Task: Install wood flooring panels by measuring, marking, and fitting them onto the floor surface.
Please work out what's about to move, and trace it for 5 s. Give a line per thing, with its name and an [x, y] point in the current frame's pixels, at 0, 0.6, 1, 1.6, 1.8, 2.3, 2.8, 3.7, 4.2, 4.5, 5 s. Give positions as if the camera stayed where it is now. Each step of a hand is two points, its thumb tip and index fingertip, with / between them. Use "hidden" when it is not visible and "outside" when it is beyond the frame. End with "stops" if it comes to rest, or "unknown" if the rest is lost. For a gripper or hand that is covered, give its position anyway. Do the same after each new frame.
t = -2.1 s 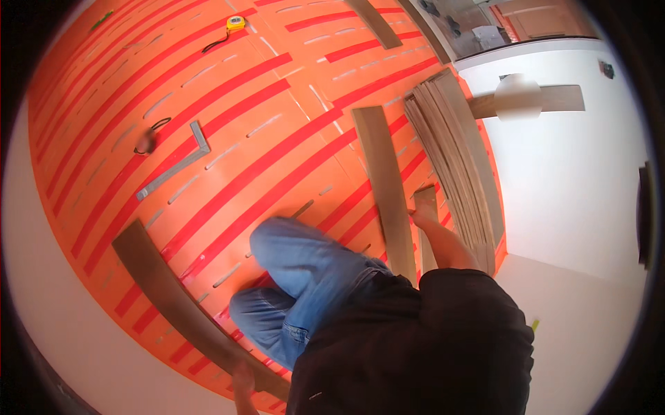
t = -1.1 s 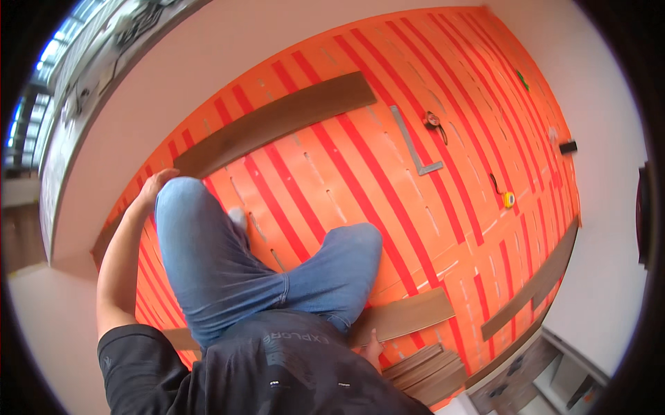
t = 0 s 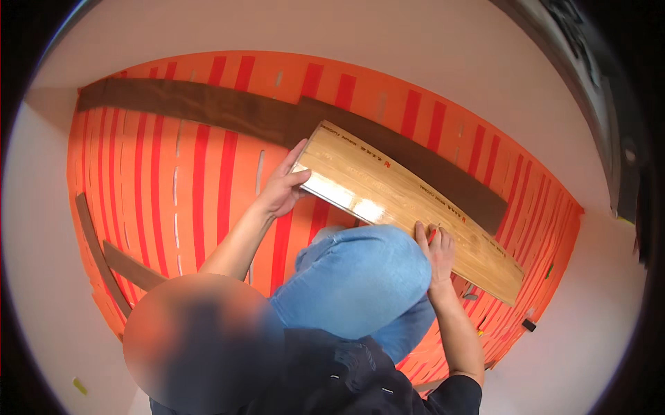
wood flooring plank with light printed underside: [410, 202] [368, 174] [367, 172] [368, 187] [371, 187] [368, 189] [375, 190] [409, 194] stops
red marking pencil: [431, 234] [405, 202] [463, 261] [455, 256] [457, 256] [455, 256] [454, 251] [451, 241] stops
left hand: [311, 171]/[308, 145] [285, 158]/[276, 135] [277, 152]/[269, 141] [279, 153]/[274, 144] [281, 152]/[276, 143] [278, 155]/[272, 146] [260, 153]/[254, 147] [259, 147]/[251, 139] [260, 148]/[253, 141] [260, 149]/[255, 141] [266, 150]/[261, 141]
right hand: [424, 243]/[421, 223] [390, 217]/[393, 189] [468, 244]/[472, 249] [470, 246]/[465, 241] [472, 247]/[467, 242] [470, 245]/[466, 239] [461, 245]/[460, 240] [464, 231]/[464, 234] stops

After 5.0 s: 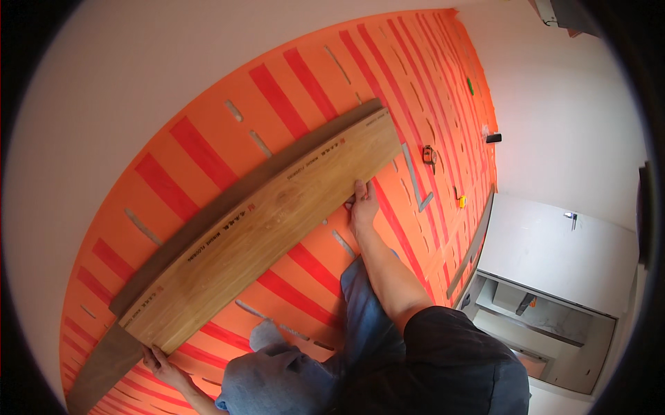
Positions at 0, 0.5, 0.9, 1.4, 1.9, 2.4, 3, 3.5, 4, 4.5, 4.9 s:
wood flooring plank with light printed underside: [266, 223] [236, 256] [231, 256] [226, 258] [238, 250] [239, 250] [240, 249] [240, 250] [236, 254] [250, 236] [269, 224]
left hand: [152, 349]/[142, 341] [154, 350]/[149, 345] [153, 342]/[147, 336] [151, 344]/[145, 339] [216, 295]/[205, 269] [219, 298]/[209, 268] [218, 298]/[208, 269] [219, 298]/[208, 269] [217, 301]/[205, 272] [201, 310]/[190, 285] [202, 305]/[192, 281]
right hand: [358, 179]/[360, 174] [363, 183]/[360, 175] [368, 171]/[363, 167] [367, 173]/[364, 169] [367, 173]/[363, 170] [369, 172]/[363, 170] [370, 172]/[365, 168] [370, 172]/[364, 169] [367, 174]/[361, 171] [355, 179]/[350, 177] [365, 175]/[361, 170]

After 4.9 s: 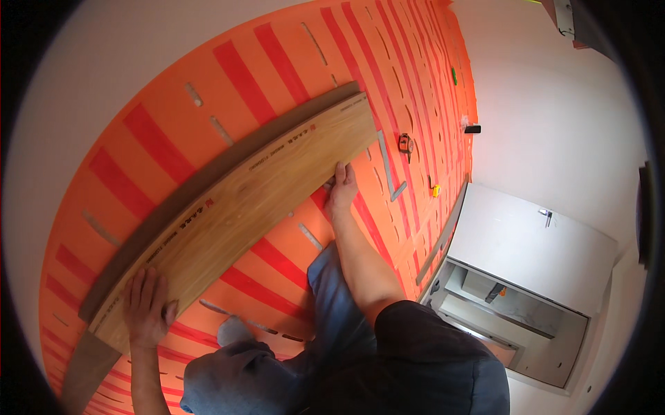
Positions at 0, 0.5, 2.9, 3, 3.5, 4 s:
wood flooring plank with light printed underside: [237, 215] [238, 211] [204, 246] [202, 242] [206, 236] [178, 262]
red marking pencil: [332, 182] [333, 182] [342, 179] [344, 176] [348, 172] [303, 174]
left hand: [170, 302]/[159, 277] [172, 302]/[159, 278] [175, 298]/[164, 274] [178, 296]/[168, 270] [184, 293]/[172, 266] [184, 289]/[173, 264]
right hand: [341, 162]/[338, 157] [341, 163]/[337, 158] [346, 159]/[338, 155] [352, 155]/[343, 149] [356, 153]/[348, 147] [280, 173]/[268, 160]

